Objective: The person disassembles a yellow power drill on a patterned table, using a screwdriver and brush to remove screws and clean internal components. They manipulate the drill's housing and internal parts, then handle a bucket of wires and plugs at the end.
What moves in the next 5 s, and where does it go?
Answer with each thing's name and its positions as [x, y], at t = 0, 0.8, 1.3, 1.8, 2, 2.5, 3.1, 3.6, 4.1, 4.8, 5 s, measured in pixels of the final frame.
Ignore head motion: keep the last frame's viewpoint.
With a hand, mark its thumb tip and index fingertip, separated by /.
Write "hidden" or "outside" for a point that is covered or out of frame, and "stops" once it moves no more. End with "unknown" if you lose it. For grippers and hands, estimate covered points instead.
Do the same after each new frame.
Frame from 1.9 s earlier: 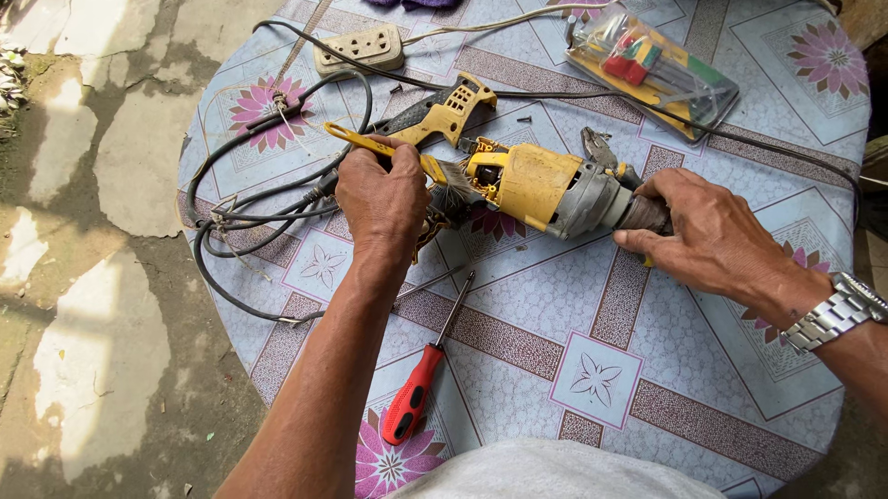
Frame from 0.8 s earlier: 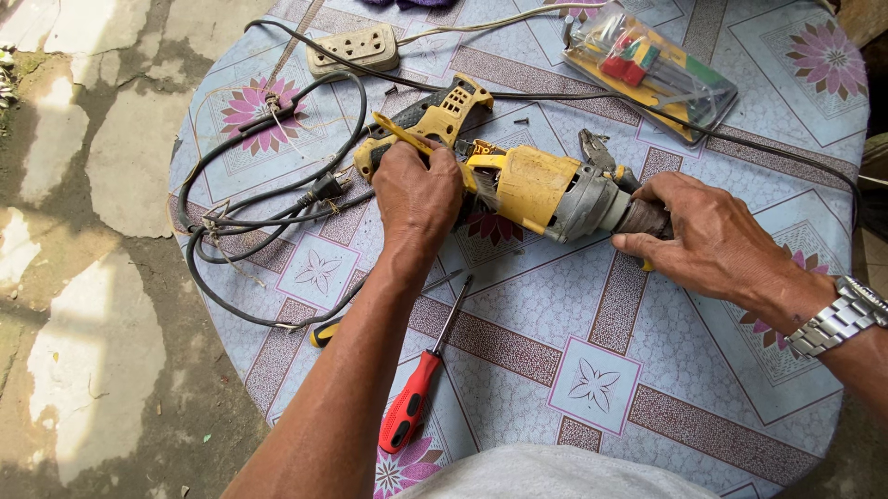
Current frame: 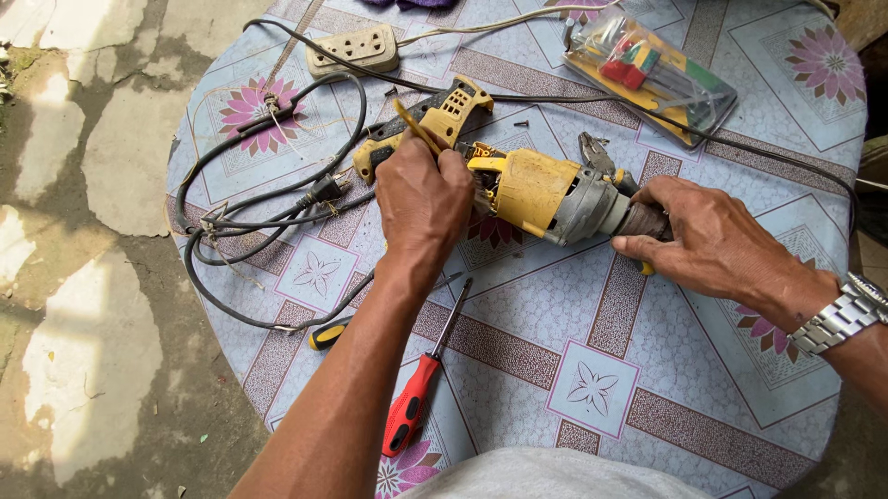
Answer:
yellow paintbrush: [440, 151] [423, 155] [420, 144] [447, 164] [424, 163] [446, 152] [445, 155] [448, 152] [438, 153] [452, 146] [452, 146]
left hand: [441, 154]/[443, 158] [421, 146]/[428, 152] [412, 143]/[425, 146] [443, 160]/[452, 163] [422, 147]/[421, 163] [442, 153]/[438, 149] [443, 146]/[440, 158] [448, 146]/[450, 148] [443, 152]/[446, 156] [454, 150]/[458, 146] [456, 152]/[459, 148]

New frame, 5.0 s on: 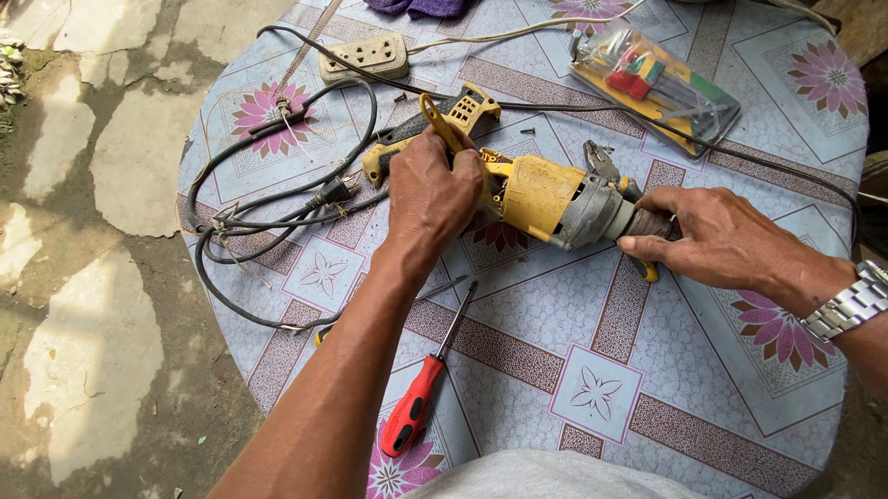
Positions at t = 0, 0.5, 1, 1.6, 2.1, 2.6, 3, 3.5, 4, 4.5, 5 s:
yellow paintbrush: [459, 148] [459, 147] [473, 149] [424, 155] [451, 154] [467, 150] [469, 154] [580, 203] [615, 248] [471, 231] [443, 194]
left hand: [463, 153]/[467, 150] [464, 156]/[464, 151] [471, 157]/[476, 153] [421, 142]/[420, 148] [454, 153]/[453, 160] [469, 158]/[474, 160] [479, 156]/[479, 159] [579, 221]/[573, 219] [614, 256]/[602, 253] [487, 240]/[489, 235] [450, 198]/[454, 196]

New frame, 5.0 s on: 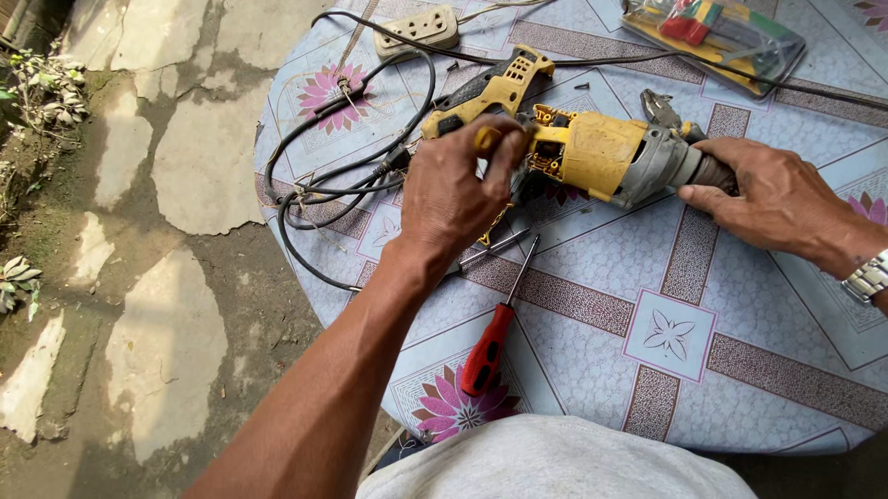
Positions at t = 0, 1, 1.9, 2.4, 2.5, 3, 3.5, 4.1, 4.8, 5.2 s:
yellow paintbrush: [497, 150] [473, 166] [448, 221] stops
yellow and grey power drill: [602, 155] [600, 161] [588, 147] [579, 147] stops
small black drill component: hidden hidden hidden [517, 118] [518, 120] [516, 125] [516, 124] [511, 131] [511, 129] [504, 134]
left hand: [516, 138]/[517, 140] [486, 162]/[480, 193] [471, 145]/[466, 124] [511, 119]/[515, 105] [513, 121]/[517, 106] [511, 117]/[513, 116] [505, 111]/[515, 114] [503, 128]/[511, 111] [503, 132]/[508, 124] [495, 137]/[504, 127]
right hand: [686, 198]/[694, 158] [678, 202]/[693, 163] [556, 172]/[564, 113] [549, 178]/[553, 121] [549, 176]/[552, 122] [548, 177]/[549, 123] [550, 177]/[553, 122] [553, 178]/[553, 123] [553, 181]/[570, 94] [551, 181]/[572, 98]

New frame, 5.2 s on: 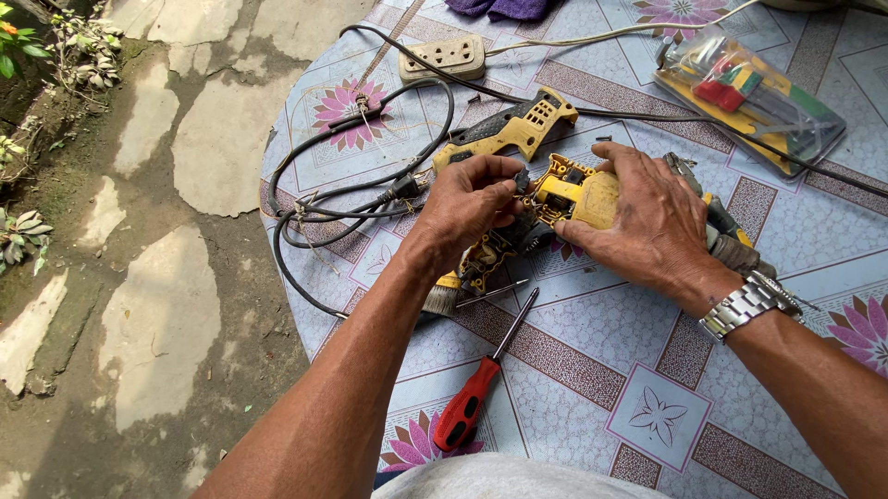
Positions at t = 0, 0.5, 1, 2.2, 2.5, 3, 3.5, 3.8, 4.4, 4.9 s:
small black drill component: [522, 180] [541, 184] [549, 189] [553, 200] [556, 199] [558, 202] [551, 218] [550, 221] [548, 210] [548, 209]
left hand: [511, 183]/[522, 173] [529, 183]/[543, 175] [533, 186]/[540, 185] [548, 207]/[536, 180] [549, 209]/[539, 179] [544, 219]/[541, 189] [538, 218]/[541, 189] [537, 217]/[538, 188] [535, 207]/[538, 198] [534, 208]/[533, 203]
right hand: [563, 237]/[598, 154] [564, 224]/[588, 169] [563, 196]/[567, 181] [563, 202]/[569, 191] [566, 202]/[570, 193] [569, 202]/[571, 192] [562, 228]/[573, 208] [562, 235]/[572, 217] [560, 219]/[572, 194] [560, 215]/[576, 184]

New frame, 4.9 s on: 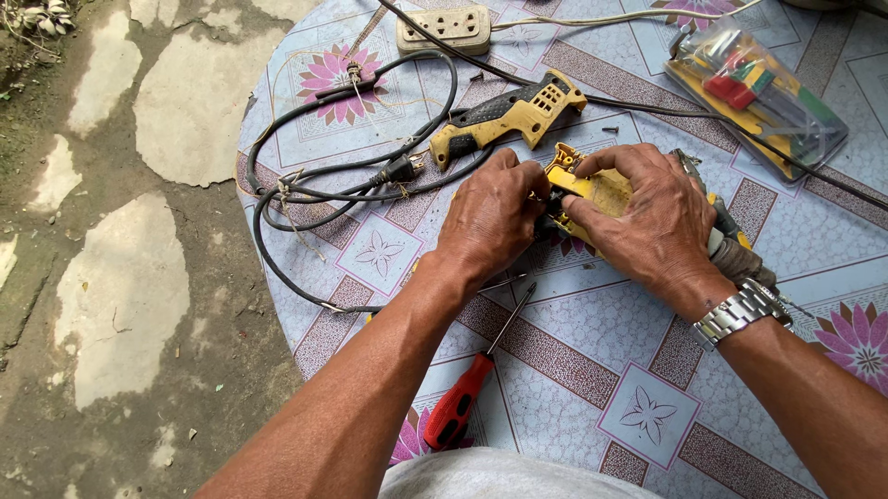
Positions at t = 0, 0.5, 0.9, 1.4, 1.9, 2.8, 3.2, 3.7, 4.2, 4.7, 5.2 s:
left hand: [540, 202]/[539, 195] [543, 196]/[534, 192] [554, 208]/[535, 196] [559, 206]/[539, 188] [564, 205]/[544, 193] [549, 214]/[546, 188] [551, 213]/[540, 199] [551, 207]/[549, 202] stops
right hand: [567, 210]/[585, 178] [590, 193]/[592, 172] [629, 180]/[621, 152] [619, 179]/[616, 157] [582, 202]/[579, 186] [564, 207]/[571, 187] [601, 181]/[591, 154] [598, 183]/[593, 156] [594, 187]/[591, 158] [559, 235]/[581, 175] [559, 229]/[581, 176]

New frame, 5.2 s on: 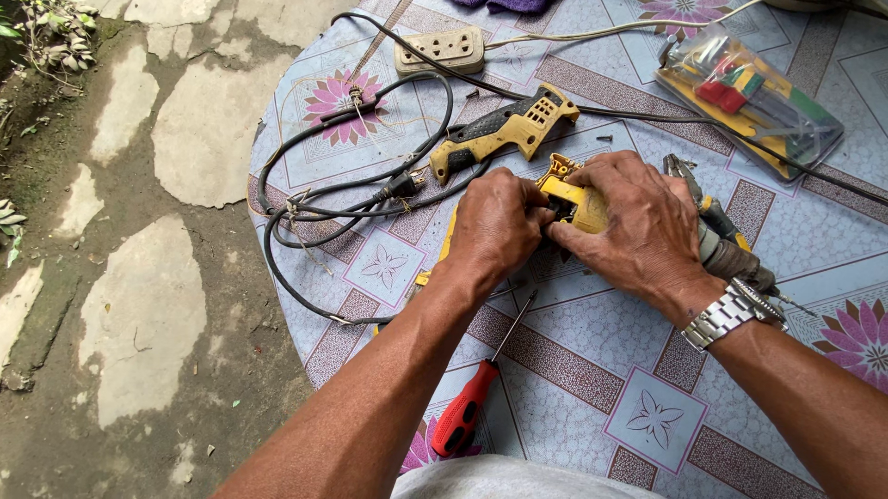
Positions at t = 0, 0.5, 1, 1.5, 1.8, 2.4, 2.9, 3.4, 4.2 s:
right hand: [556, 236]/[575, 183] [554, 234]/[575, 187] [555, 234]/[576, 186] [555, 233]/[572, 186] [557, 230]/[573, 183] [565, 244]/[575, 186] [564, 239]/[572, 183] [564, 238]/[571, 185] [568, 223]/[576, 186]

